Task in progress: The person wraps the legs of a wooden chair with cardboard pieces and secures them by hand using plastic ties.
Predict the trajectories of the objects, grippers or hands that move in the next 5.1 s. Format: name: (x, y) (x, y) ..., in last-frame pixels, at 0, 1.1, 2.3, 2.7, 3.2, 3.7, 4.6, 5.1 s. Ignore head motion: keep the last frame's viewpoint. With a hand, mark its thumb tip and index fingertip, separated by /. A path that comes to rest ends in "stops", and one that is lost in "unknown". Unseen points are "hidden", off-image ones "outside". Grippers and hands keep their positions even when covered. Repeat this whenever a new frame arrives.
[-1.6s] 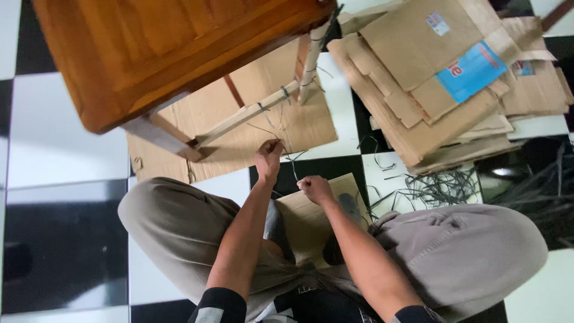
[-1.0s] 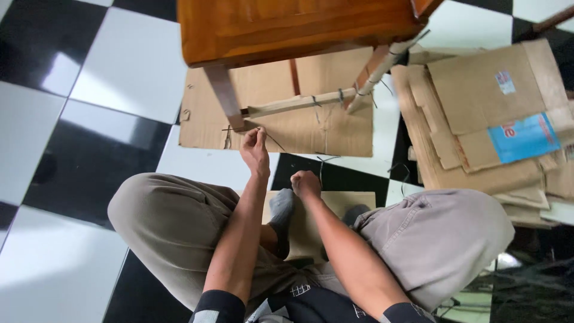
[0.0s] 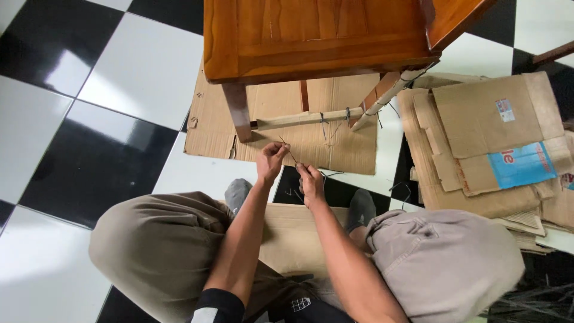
black plastic tie: (291, 153) (298, 132) (291, 130) (294, 120) (295, 123) stops
left hand: (289, 147)/(287, 149) (288, 126)/(290, 120) (279, 125)/(279, 121) (285, 121)/(280, 126) (290, 125)/(297, 116) (282, 124)/(288, 112) (283, 128)/(285, 125) (277, 120)/(291, 113)
right hand: (299, 164)/(298, 170) (304, 144)/(305, 148) (293, 126)/(290, 126) (295, 112)/(295, 123) (302, 99)/(297, 108) (306, 121)/(302, 130) (294, 127)/(292, 130) (296, 128)/(298, 134)

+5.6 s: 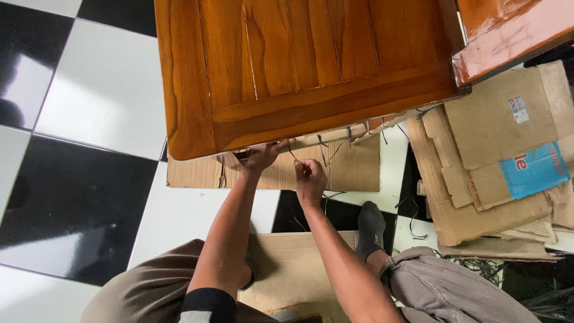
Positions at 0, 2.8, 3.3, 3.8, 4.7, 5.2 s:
left hand: (281, 140)/(293, 138) (272, 139)/(297, 142) (265, 135)/(282, 127) (274, 141)/(292, 132) (273, 139)/(278, 130) (273, 136)/(285, 132)
right hand: (296, 160)/(299, 164) (299, 150)/(302, 150) (302, 146)/(300, 149) (299, 149)/(299, 151) (297, 160)/(294, 158) (298, 151)/(298, 142)

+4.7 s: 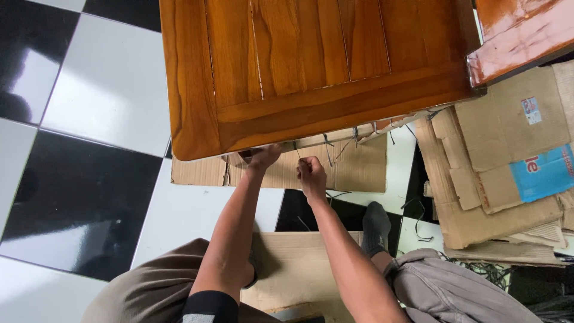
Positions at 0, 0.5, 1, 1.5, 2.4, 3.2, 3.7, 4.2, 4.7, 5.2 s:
left hand: (276, 140)/(281, 131) (276, 137)/(288, 133) (268, 136)/(285, 132) (263, 131)/(280, 133) (276, 137)/(294, 133) (268, 138)/(289, 136) (260, 140)/(274, 134) (266, 140)/(280, 136) (271, 146)/(276, 138) (283, 142)/(285, 134)
right hand: (299, 162)/(297, 160) (301, 152)/(300, 144) (294, 147)/(292, 146) (297, 144)/(297, 146) (298, 145)/(297, 143) (293, 146)/(293, 145) (295, 146)/(294, 146) (293, 147)/(294, 147) (293, 155)/(295, 159) (299, 162)/(301, 165)

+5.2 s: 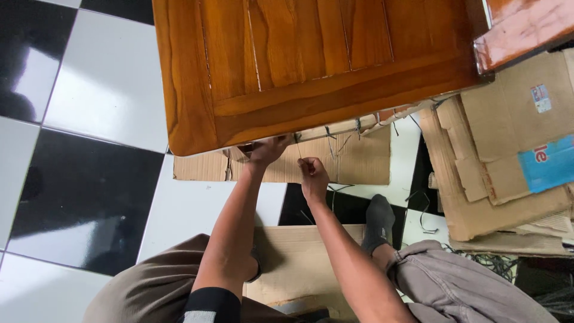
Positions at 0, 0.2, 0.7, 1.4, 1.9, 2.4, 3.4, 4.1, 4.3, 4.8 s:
black plastic tie: (420, 193) (420, 193) (420, 193) (420, 193) (427, 193) (419, 190) (296, 187) (288, 180) (299, 187) (293, 184)
left hand: (282, 141)/(284, 132) (287, 140)/(292, 131) (309, 158)/(306, 153) (309, 206)/(309, 205) (316, 211)/(316, 209) (339, 213)/(340, 210) (272, 164)/(273, 169) (300, 182)/(299, 182) (304, 184)/(302, 184) (291, 181)/(291, 183)
right hand: (299, 161)/(301, 165) (302, 169)/(305, 172) (334, 191)/(337, 191) (336, 199)/(338, 194) (404, 197)/(411, 196) (408, 202)/(407, 196) (315, 200)/(317, 200) (312, 189)/(314, 178) (306, 186)/(303, 186) (299, 187)/(298, 187)

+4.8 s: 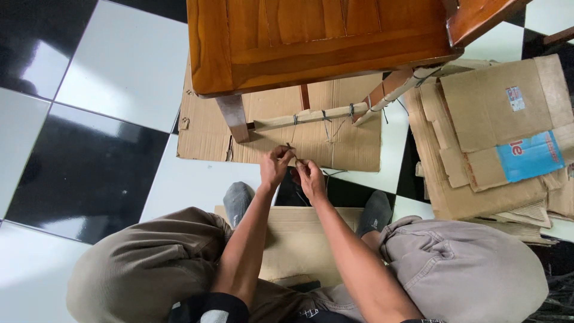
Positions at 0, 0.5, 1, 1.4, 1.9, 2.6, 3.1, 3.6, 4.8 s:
black plastic tie: (293, 154) (305, 165) (283, 148) (279, 143) (280, 148) (280, 148) (285, 146) (277, 134) (273, 99)
left hand: (292, 152)/(292, 155) (278, 124)/(280, 114) (274, 116)/(273, 117) (275, 125)/(271, 122) (275, 119)/(271, 124) (275, 118)/(272, 122) (277, 121)/(272, 128) (275, 108)/(271, 118) (275, 100)/(277, 104)
right hand: (298, 162)/(297, 164) (302, 161)/(302, 166) (287, 135)/(283, 138) (281, 125)/(277, 125) (280, 125)/(278, 122) (278, 125)/(277, 123) (280, 123)/(283, 121) (274, 129)/(272, 132) (276, 96)/(277, 104)

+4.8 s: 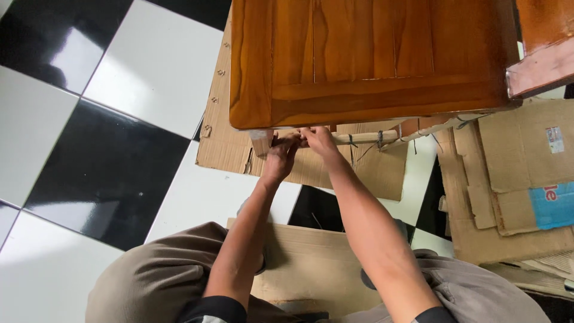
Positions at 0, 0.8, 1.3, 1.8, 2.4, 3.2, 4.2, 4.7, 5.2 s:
black plastic tie: (299, 137) (299, 140) (299, 150) (301, 151) (301, 147) (302, 149) (302, 151) (304, 149) (302, 147)
left hand: (301, 143)/(303, 147) (301, 143)/(296, 144) (306, 146)/(298, 139) (307, 144)/(300, 136) (302, 143)/(300, 142) (303, 156)/(301, 158) (303, 166)/(301, 165) (302, 156)/(302, 157) (303, 149)/(303, 145)
right hand: (300, 131)/(301, 138) (308, 151)/(304, 156) (308, 147)/(306, 144) (302, 154)/(298, 158) (299, 163)/(298, 160) (302, 171)/(298, 171) (305, 149)/(304, 151) (304, 152)/(304, 155) (299, 149)/(302, 149)

